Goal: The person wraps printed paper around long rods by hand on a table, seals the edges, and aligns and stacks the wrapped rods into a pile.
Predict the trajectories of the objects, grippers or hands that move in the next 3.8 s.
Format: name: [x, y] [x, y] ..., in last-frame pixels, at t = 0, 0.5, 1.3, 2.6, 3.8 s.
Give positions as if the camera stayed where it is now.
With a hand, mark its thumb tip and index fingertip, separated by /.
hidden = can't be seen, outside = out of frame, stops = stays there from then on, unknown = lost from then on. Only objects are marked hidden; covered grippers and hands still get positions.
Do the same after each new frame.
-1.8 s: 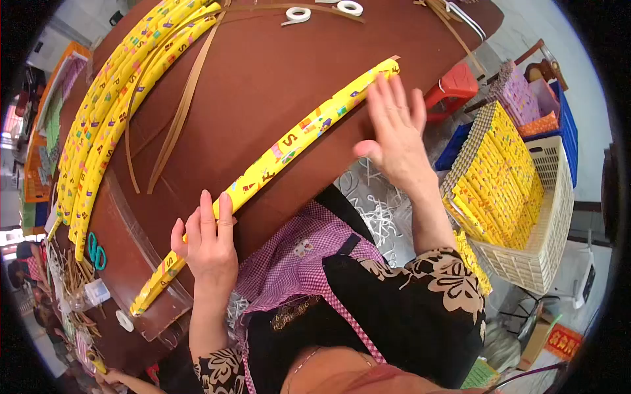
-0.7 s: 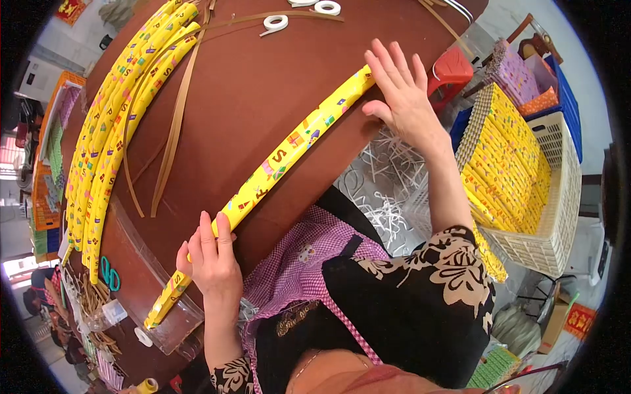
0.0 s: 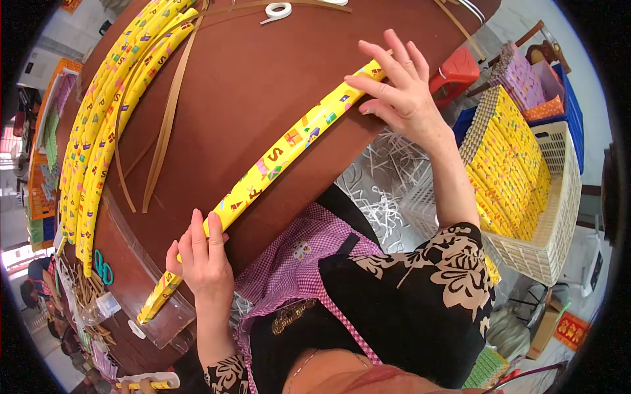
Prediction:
right hand: [365, 108]/[350, 82] [350, 102]/[346, 92] [378, 95]/[378, 87] [395, 75]/[397, 59] [385, 51]/[416, 27]

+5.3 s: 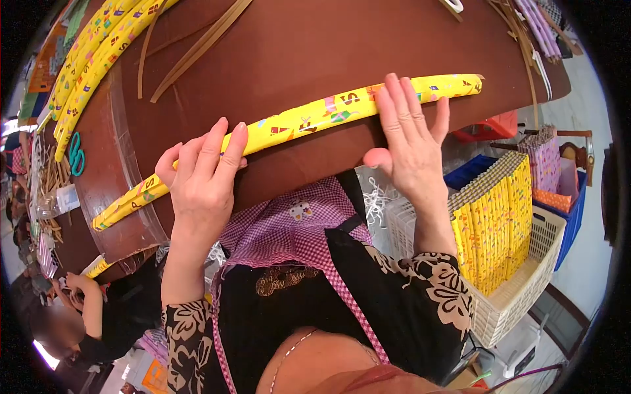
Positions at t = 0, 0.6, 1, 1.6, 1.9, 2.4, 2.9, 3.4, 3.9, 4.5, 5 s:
rod wrapped in yellow printed paper: [286, 126] [281, 126] [290, 124] [289, 125] [288, 120] [288, 120] [283, 123] [264, 129] [251, 135] [285, 123] [293, 120]
right hand: [360, 159]/[381, 88] [459, 117]/[487, 85] [420, 105]/[425, 73] [421, 100]/[418, 85] [434, 94]/[439, 87] [417, 105]/[427, 86] [409, 104]/[421, 81] [389, 111]/[393, 96] [333, 126]/[330, 112] [358, 131]/[374, 68] [457, 100]/[471, 70]

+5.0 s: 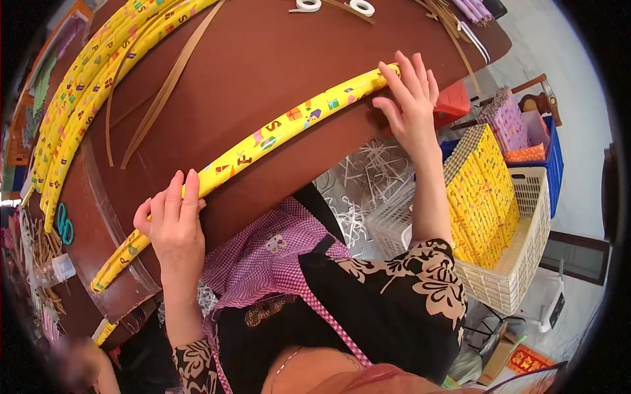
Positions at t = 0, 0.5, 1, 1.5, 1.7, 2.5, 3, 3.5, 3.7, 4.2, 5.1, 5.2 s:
rod wrapped in yellow printed paper: [235, 161] [233, 160] [232, 159] [235, 162] [237, 160] [197, 187] [181, 197] [182, 198] [184, 197] [171, 208] [160, 217] [160, 217]
left hand: [196, 199]/[192, 172] [196, 199]/[191, 172] [196, 199]/[190, 173] [196, 201]/[191, 175] [196, 201]/[191, 175] [193, 205]/[188, 176] [204, 205]/[177, 180] [208, 226]/[166, 200] [215, 232]/[169, 205] [224, 251]/[163, 227] [202, 253]/[138, 234] [203, 254]/[141, 236]
right hand: [379, 98]/[383, 66] [369, 95]/[371, 75] [360, 102]/[364, 83] [364, 101]/[365, 92] [398, 84]/[405, 70] [256, 165]/[220, 128] [232, 174]/[195, 166] [235, 171]/[197, 164] stops

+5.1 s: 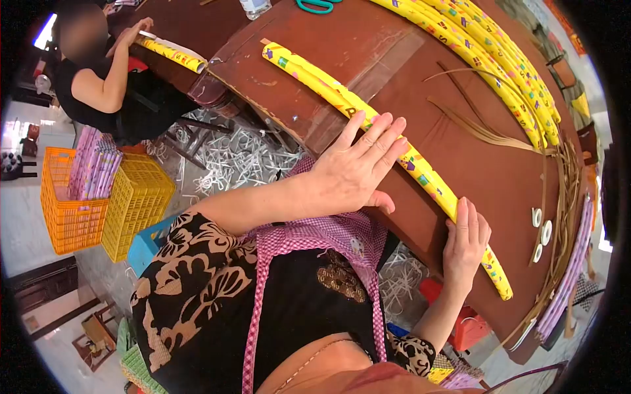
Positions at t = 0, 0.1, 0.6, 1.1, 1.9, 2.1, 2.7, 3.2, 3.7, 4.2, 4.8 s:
rod wrapped in yellow printed paper: [406, 156] [405, 156] [402, 153] [400, 153] [396, 152] [393, 149] [383, 141] [400, 155] [391, 145] stops
left hand: [388, 211]/[399, 139] [385, 211]/[394, 140] [367, 211]/[375, 139] [369, 177]/[369, 107] [349, 194]/[346, 115] [358, 172]/[350, 99] [343, 166]/[315, 75] [377, 187]/[364, 112] [343, 175]/[318, 105] [343, 137]/[307, 70] [294, 132]/[261, 82]

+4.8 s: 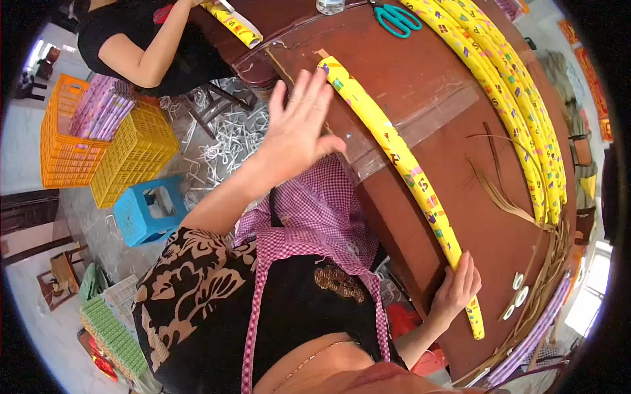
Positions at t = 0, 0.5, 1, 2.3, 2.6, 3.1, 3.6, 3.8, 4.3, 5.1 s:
rod wrapped in yellow printed paper: [420, 187] [420, 185] [417, 184] [466, 223] [463, 218] [458, 221] [455, 217] [456, 218] [459, 217] [467, 219]
left hand: [343, 149]/[325, 87] [348, 68]/[324, 36] [340, 72]/[328, 38] [399, 160]/[422, 145] [399, 159]/[422, 145] [399, 164]/[417, 143] [400, 164]/[416, 146] [401, 165]/[413, 147] [403, 165]/[409, 146] [402, 161]/[420, 145]
right hand: [454, 269]/[466, 253] [452, 270]/[465, 255] [454, 270]/[466, 254] [473, 258]/[495, 243] [421, 189]/[437, 167] [425, 185]/[434, 167] [423, 181]/[427, 166] [425, 181]/[430, 167] [420, 178]/[428, 165] [420, 191]/[415, 181]

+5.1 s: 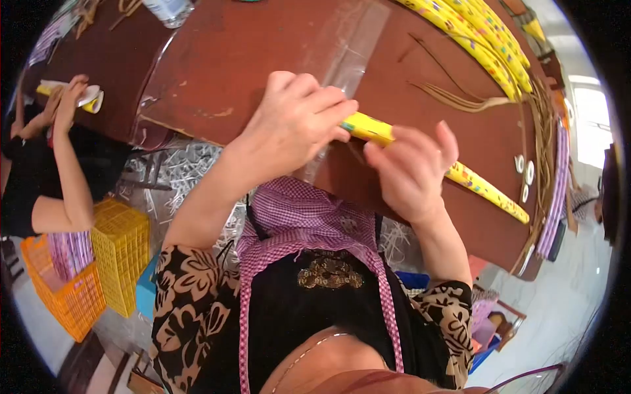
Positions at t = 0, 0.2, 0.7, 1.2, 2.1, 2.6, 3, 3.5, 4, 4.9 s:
left hand: [342, 138]/[353, 111] [340, 136]/[353, 109] [340, 137]/[356, 107] [339, 134]/[362, 107] [360, 148]/[360, 138] [354, 154]/[365, 132] [343, 154]/[346, 140] [310, 119]/[296, 116] [295, 98]/[295, 76] [331, 168]/[351, 157]
right hand: [379, 158]/[368, 154] [400, 133]/[404, 108] [376, 148]/[377, 127] [434, 175]/[446, 140] [444, 168]/[446, 149] [443, 168]/[445, 147] [443, 170]/[446, 149] [441, 170]/[446, 150] [441, 172]/[447, 151] [441, 173]/[449, 155]

